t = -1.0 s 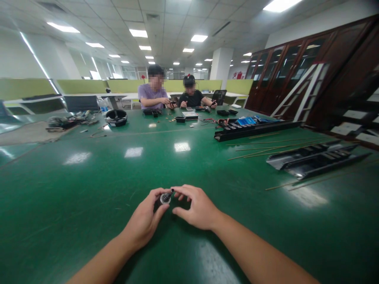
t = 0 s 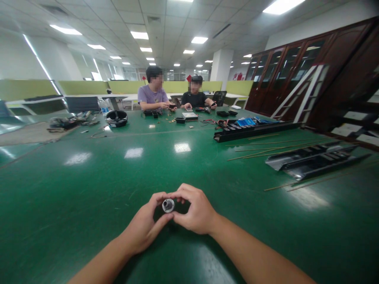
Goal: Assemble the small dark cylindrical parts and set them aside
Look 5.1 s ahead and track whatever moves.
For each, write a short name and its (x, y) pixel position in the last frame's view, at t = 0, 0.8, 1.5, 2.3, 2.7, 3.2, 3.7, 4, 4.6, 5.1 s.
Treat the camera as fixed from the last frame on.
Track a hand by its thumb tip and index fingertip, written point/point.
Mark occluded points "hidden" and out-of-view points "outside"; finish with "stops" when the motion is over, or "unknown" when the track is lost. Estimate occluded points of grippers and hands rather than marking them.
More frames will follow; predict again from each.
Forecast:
right hand: (173, 214)/(166, 198) (184, 206)/(171, 192) (177, 209)/(172, 198) (176, 209)/(172, 205) (176, 210)/(172, 207) (176, 210)/(174, 207) (176, 210)/(176, 207) (176, 209)/(176, 206) (177, 207)/(177, 205) (178, 208)/(178, 204)

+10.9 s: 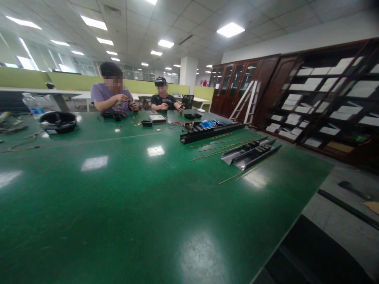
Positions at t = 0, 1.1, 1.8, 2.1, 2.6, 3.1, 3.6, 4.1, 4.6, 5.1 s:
dark cylindrical metal part with shaft: hidden hidden (117, 224) (122, 229) (122, 230) (121, 230) (122, 231) stops

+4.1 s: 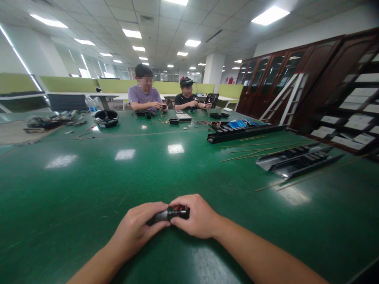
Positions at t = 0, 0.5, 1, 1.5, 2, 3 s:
dark cylindrical metal part with shaft: (165, 215) (166, 217) (166, 217) (166, 216) (164, 216) (159, 211)
left hand: (166, 225)/(168, 209) (167, 225)/(169, 210) (167, 224)/(168, 211) (165, 220)/(167, 213) (164, 219)/(162, 214) (160, 214)/(160, 206)
right hand: (173, 222)/(168, 211) (172, 221)/(169, 218) (172, 221)/(169, 218) (174, 223)/(170, 217) (173, 223)/(171, 217) (175, 214)/(175, 210)

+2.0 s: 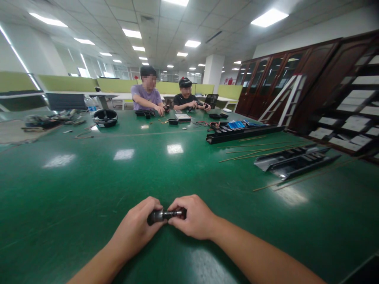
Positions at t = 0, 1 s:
left hand: (162, 218)/(161, 213) (159, 213)/(158, 205)
right hand: (171, 222)/(169, 216) (174, 213)/(173, 210)

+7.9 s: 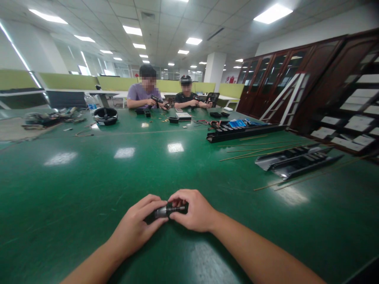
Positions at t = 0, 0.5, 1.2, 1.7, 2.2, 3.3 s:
right hand: (172, 216)/(168, 206) (173, 218)/(170, 211) (172, 219)/(175, 216) (163, 228)/(168, 217) (167, 222)/(167, 207) (171, 214)/(169, 212)

